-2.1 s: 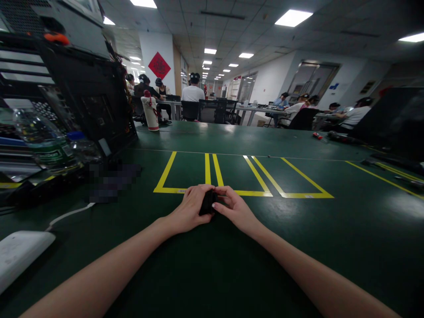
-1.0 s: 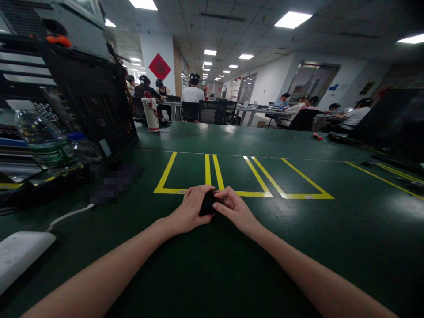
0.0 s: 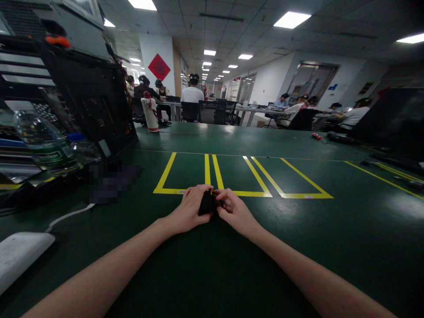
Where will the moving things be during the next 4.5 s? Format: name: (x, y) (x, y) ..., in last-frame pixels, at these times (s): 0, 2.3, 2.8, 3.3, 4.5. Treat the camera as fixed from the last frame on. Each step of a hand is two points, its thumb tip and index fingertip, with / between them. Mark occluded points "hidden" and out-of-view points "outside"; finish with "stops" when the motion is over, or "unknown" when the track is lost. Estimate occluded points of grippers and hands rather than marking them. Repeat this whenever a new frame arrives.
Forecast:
small black plastic device: (207, 202) outside outside (94, 303) (212, 196)
right hand: (217, 210)/(215, 200) outside unknown

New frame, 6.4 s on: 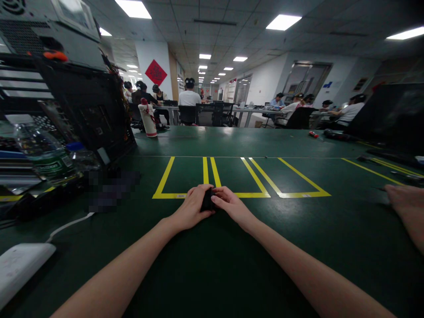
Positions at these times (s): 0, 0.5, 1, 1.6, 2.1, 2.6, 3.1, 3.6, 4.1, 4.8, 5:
small black plastic device: (208, 200) (208, 200) (208, 199) (208, 200) (208, 200) (208, 199) (208, 199) (208, 200) (208, 200) (213, 207) (213, 207)
left hand: (213, 212)/(216, 188) (214, 212)/(216, 188) (213, 212)/(215, 188) (213, 212)/(215, 188) (213, 212)/(215, 188) (213, 212)/(215, 189) (213, 212)/(215, 188) (214, 212)/(215, 188) (214, 212)/(216, 189) (219, 221)/(222, 195) (218, 220)/(221, 194)
right hand: (214, 198)/(212, 194) (215, 198)/(213, 193) (215, 199)/(213, 194) (216, 196)/(213, 194) (215, 200)/(214, 194) (215, 204)/(213, 193) (215, 199)/(212, 192) (215, 199)/(212, 192) (215, 201)/(214, 193) (220, 205)/(221, 200) (219, 205)/(217, 199)

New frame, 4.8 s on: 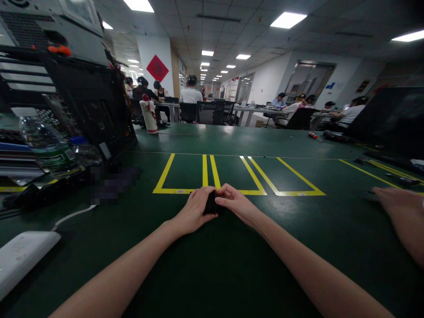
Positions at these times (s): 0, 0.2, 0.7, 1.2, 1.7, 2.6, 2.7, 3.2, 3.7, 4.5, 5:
right hand: (218, 200)/(219, 196) (217, 201)/(215, 195) (218, 207)/(218, 196) (217, 210)/(217, 196) (218, 204)/(216, 197) (218, 207)/(218, 196) (218, 202)/(218, 196) (217, 210)/(218, 196) (217, 203)/(216, 196) (218, 210)/(218, 196) (217, 207)/(217, 196)

